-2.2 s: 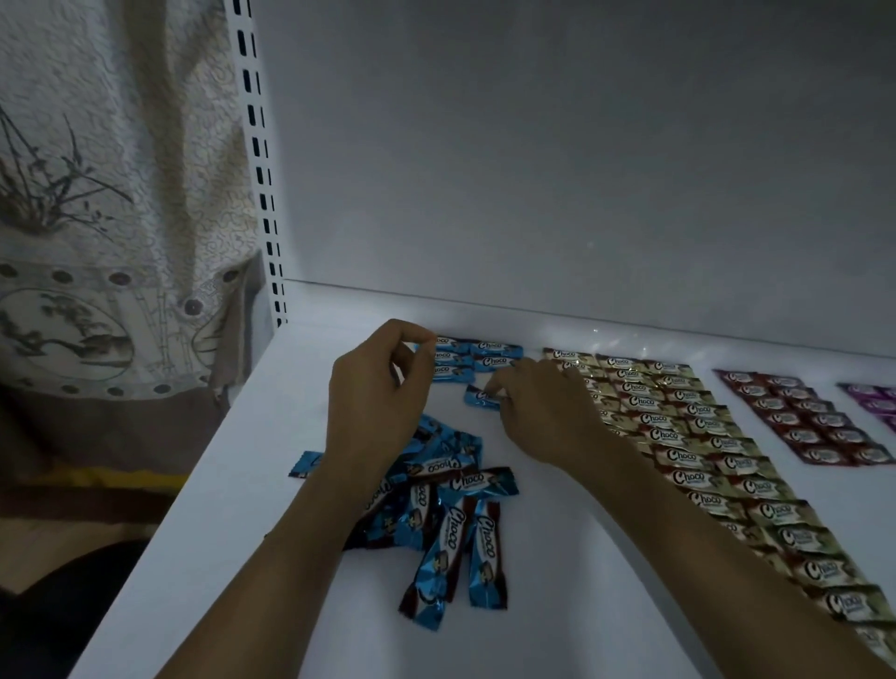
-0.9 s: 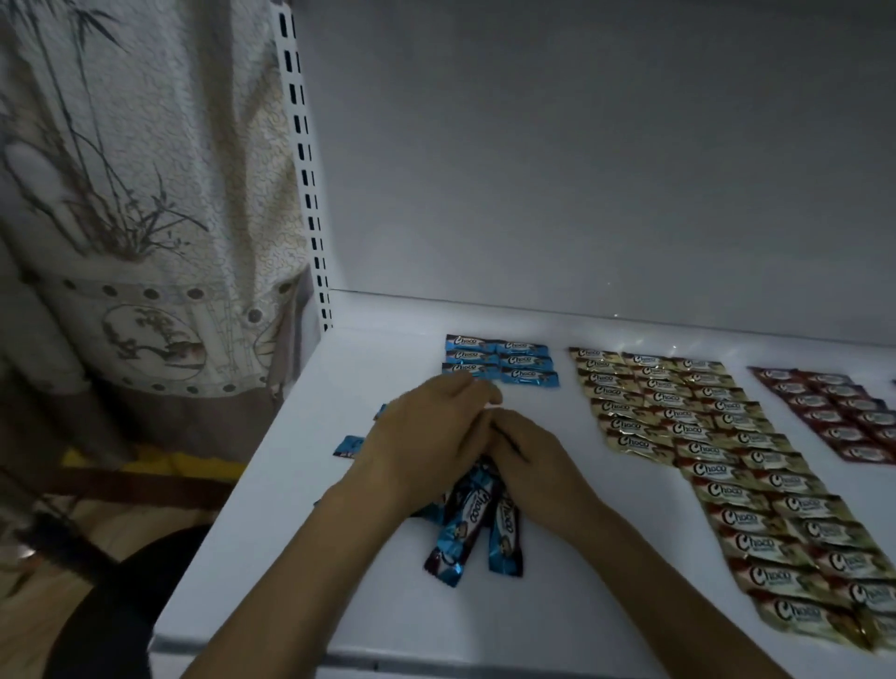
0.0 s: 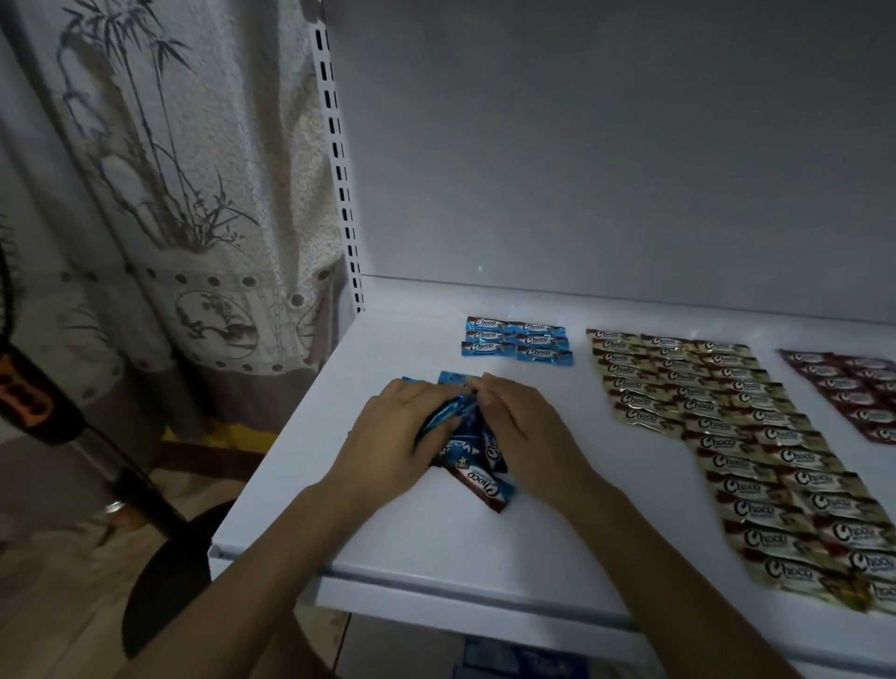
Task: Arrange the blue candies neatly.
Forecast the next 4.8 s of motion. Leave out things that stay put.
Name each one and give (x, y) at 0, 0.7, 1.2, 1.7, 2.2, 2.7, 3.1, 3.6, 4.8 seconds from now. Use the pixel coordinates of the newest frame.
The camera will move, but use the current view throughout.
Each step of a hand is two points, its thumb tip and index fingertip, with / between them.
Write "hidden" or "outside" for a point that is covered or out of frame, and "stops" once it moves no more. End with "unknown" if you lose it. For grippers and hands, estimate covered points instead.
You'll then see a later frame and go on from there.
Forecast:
blue Choco candy: hidden hidden hidden hidden hidden (459, 342) (492, 331) (492, 335) (493, 368)
bunch of blue candies: (445, 416) (389, 356) (373, 358) (368, 360) (361, 357) (355, 340) (419, 314) (421, 326) (419, 330)
pile of blue candies: (465, 445) (431, 444) (425, 440) (410, 439) (400, 443) (454, 436) stops
left hand: (455, 419)/(468, 392) (401, 357)/(410, 344) (391, 359)/(395, 341) (383, 358)/(387, 342) (374, 353)/(381, 336) (366, 330)/(379, 331) (435, 309)/(445, 313) (435, 324)/(437, 331) (436, 330)/(428, 341)
right hand: (480, 391)/(466, 382) (437, 410)/(439, 394) (439, 403)/(447, 411) (405, 414)/(417, 390) (384, 442)/(400, 428) (470, 349)/(462, 340) (531, 330)/(518, 314) (508, 338)/(506, 312) (511, 382)/(495, 371)

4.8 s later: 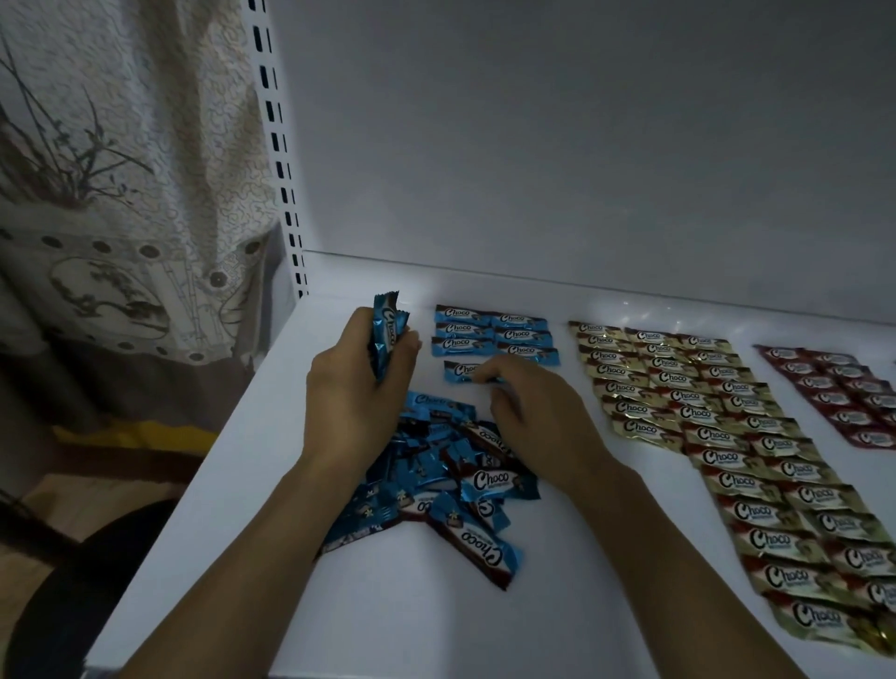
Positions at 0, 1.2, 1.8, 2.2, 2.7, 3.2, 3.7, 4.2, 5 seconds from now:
blue Choco candy: hidden (514, 335) (497, 359) (499, 349) (547, 363) (524, 379) (525, 375) stops
bunch of blue candies: (388, 332) (404, 340) (431, 347) (435, 345) (432, 354) (431, 361) (429, 362) (404, 347) (383, 341)
left hand: (410, 332)/(399, 345) (431, 326)/(451, 321) (464, 360)/(470, 347) (464, 358)/(468, 349) (446, 361)/(439, 344) (454, 365)/(442, 341) (455, 366)/(444, 338) (436, 336)/(431, 386) (419, 329)/(406, 357)
right hand: (496, 390)/(476, 376) (519, 347)/(527, 335) (494, 380)/(497, 343) (521, 339)/(511, 340) (540, 359)/(540, 343) (540, 385)/(520, 372) (502, 370)/(485, 352) (433, 418)/(407, 402) (484, 346)/(474, 338)

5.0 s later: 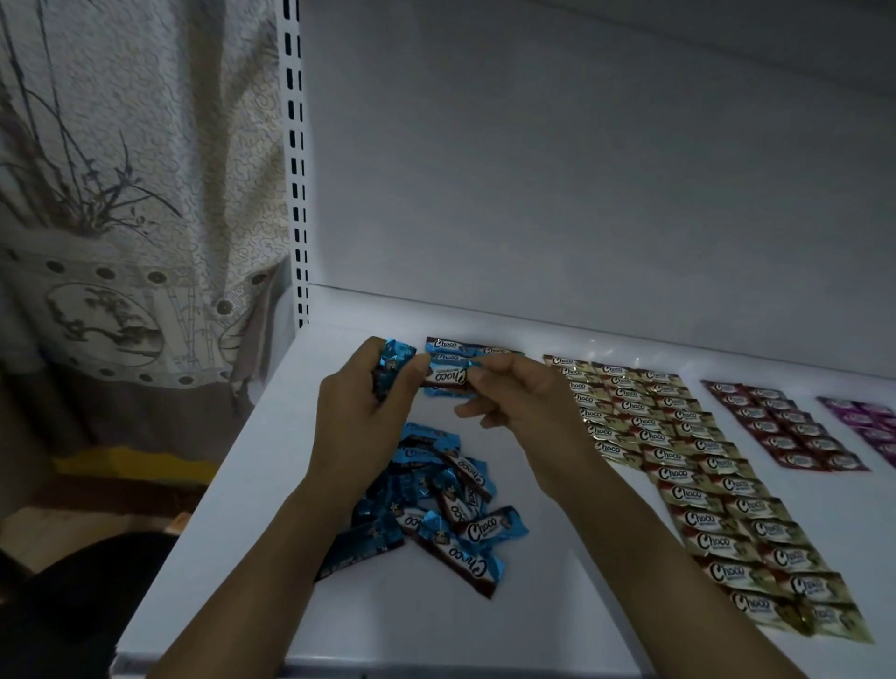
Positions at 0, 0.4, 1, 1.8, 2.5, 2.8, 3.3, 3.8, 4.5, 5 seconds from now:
blue Choco candy: (448, 375) (495, 392) (477, 411) (452, 404) stops
blue Choco candy: hidden hidden hidden hidden (459, 381) (453, 353) (495, 392) (505, 433) (499, 404) (514, 409)
bunch of blue candies: (392, 364) (400, 376) (415, 389) (419, 390) hidden hidden hidden hidden hidden hidden
left hand: (425, 354)/(409, 379) (425, 363)/(401, 398) (436, 384)/(411, 399) (441, 384)/(411, 396) (451, 393)/(450, 381) (436, 369)/(443, 420) (461, 395)/(451, 408) (432, 396)/(406, 429) (434, 390)/(418, 409) (382, 337)/(434, 356)
right hand: (475, 372)/(466, 365) (524, 381)/(510, 375) (491, 425)/(470, 414) (477, 413)/(445, 405) (482, 372)/(473, 373) (490, 370)/(481, 370) (504, 380)/(492, 373) (498, 425)/(498, 408) (513, 406)/(505, 392) (391, 410)/(395, 385)

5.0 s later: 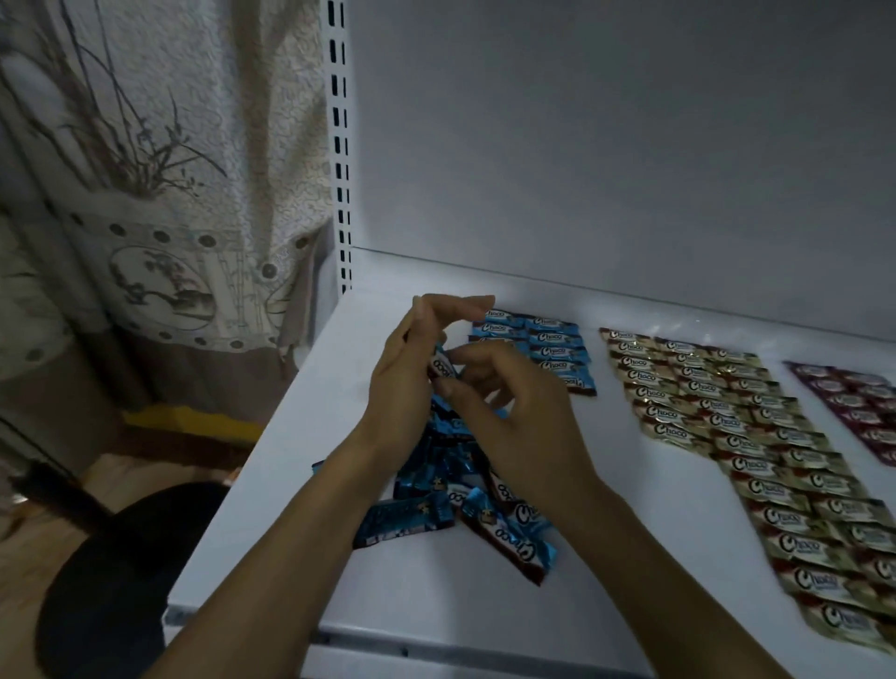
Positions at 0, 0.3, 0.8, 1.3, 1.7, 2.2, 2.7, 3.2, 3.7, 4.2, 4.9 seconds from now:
blue Choco candy: (444, 368) (522, 395) hidden hidden hidden hidden hidden hidden hidden hidden hidden
blue Choco candy: hidden hidden hidden hidden hidden hidden hidden hidden hidden (506, 343) (513, 362)
bunch of blue candies: hidden hidden hidden (422, 431) (386, 384) (350, 360) (331, 352) (376, 346) (405, 338) (467, 330) (437, 336)
pile of blue candies: (448, 480) (448, 480) (463, 467) (475, 450) (444, 463) (383, 447) (376, 451) (463, 485) stops
left hand: (427, 300)/(483, 322) (509, 362)/(479, 325) (493, 528)/(474, 391) (450, 434)/(447, 414) (416, 383)/(411, 377) (376, 350)/(377, 339) (354, 337)/(360, 330) (404, 328)/(409, 326) (424, 317)/(434, 316) (503, 314)/(505, 313) (483, 345)/(469, 331)
right hand: (436, 380)/(441, 353) (521, 414)/(538, 410) (475, 446)/(468, 405) (461, 461)/(462, 423) (417, 499)/(436, 399) (323, 475)/(363, 375) (355, 430)/(362, 387) (428, 350)/(403, 369) (456, 358)/(434, 362) (495, 346)/(491, 324) (519, 378)/(516, 361)

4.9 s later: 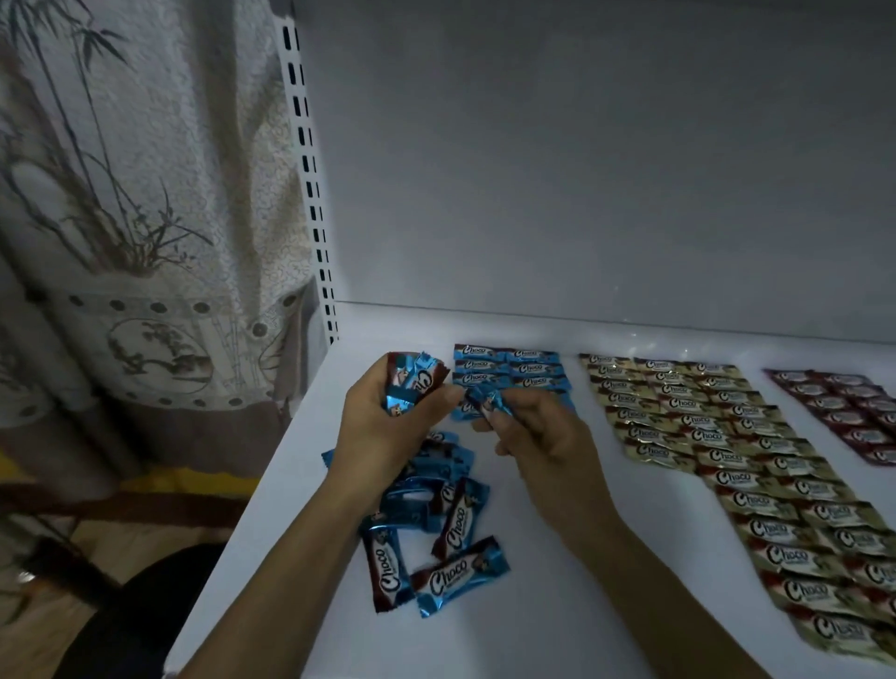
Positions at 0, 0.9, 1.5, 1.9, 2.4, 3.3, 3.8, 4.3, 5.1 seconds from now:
blue Choco candy: (486, 400) (547, 401) (508, 438) (478, 432) (480, 428) stops
blue Choco candy: hidden hidden hidden hidden hidden (573, 422) (587, 481) (551, 434) (560, 440)
bunch of blue candies: (412, 382) (403, 395) (423, 412) (421, 410) (423, 398) (490, 426) (484, 433) (491, 448) (352, 431)
pile of blue candies: (423, 515) (423, 515) (423, 515) (423, 515) (423, 515) (423, 515) (423, 515) (423, 515) (394, 535)
left hand: (456, 387)/(442, 374) (436, 386)/(429, 389) (451, 405)/(439, 406) (451, 398)/(437, 405) (429, 397)/(434, 379) (514, 414)/(523, 435) (498, 446)/(487, 365) (519, 451)/(502, 437) (362, 417)/(375, 440)
right hand: (494, 414)/(488, 399) (544, 399)/(550, 397) (517, 460)/(512, 440) (515, 465)/(490, 444) (515, 429)/(498, 418) (567, 418)/(558, 412) (570, 460)/(560, 437) (556, 431)/(537, 412) (363, 476)/(368, 429)

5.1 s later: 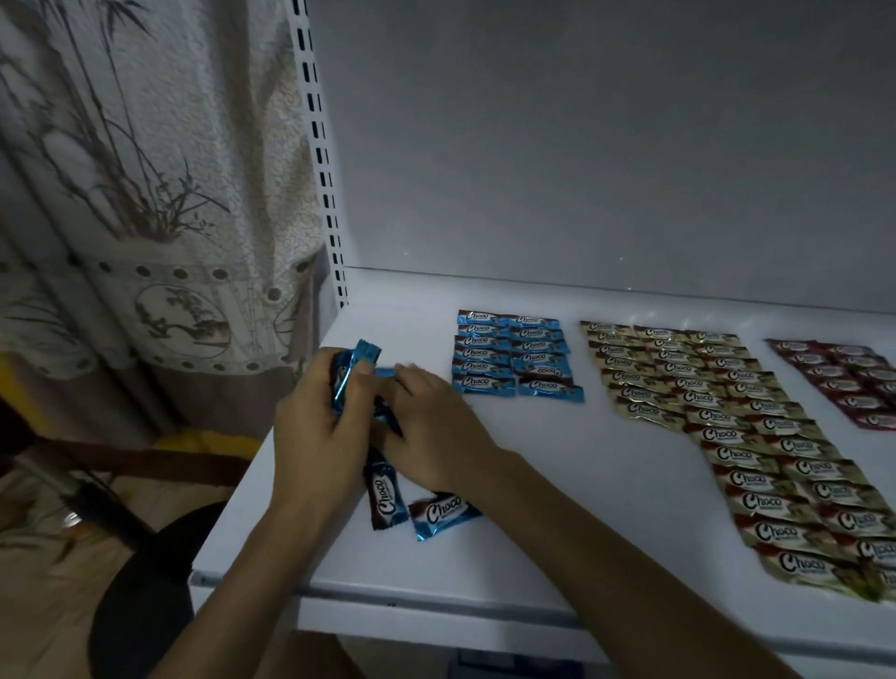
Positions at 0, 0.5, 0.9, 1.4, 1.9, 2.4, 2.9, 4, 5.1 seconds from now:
blue Choco candy: hidden hidden hidden hidden hidden (426, 382) (504, 399) (499, 413) (479, 401)
blue Choco candy: hidden hidden hidden hidden hidden hidden (415, 412) (408, 378) (458, 352)
bunch of blue candies: (354, 372) (369, 348) (384, 382) (348, 376) (325, 364) (413, 379) hidden hidden hidden
pile of blue candies: (388, 455) (392, 454) (392, 462) (374, 449) (379, 437) (420, 457) stops
left hand: (364, 361)/(375, 380) (373, 339)/(378, 355) (397, 372)/(380, 396) (353, 366)/(362, 382) (325, 352)/(344, 358) (467, 382)/(454, 388) (441, 387)/(440, 389) (417, 377)/(414, 375) (431, 356)/(435, 348)
right hand: (366, 420)/(373, 383) (386, 473)/(402, 392) (376, 533)/(402, 390) (340, 496)/(372, 386) (348, 452)/(380, 386) (456, 362)/(438, 367) (527, 396)/(523, 384) (515, 400)/(517, 384) (485, 341)/(481, 361)

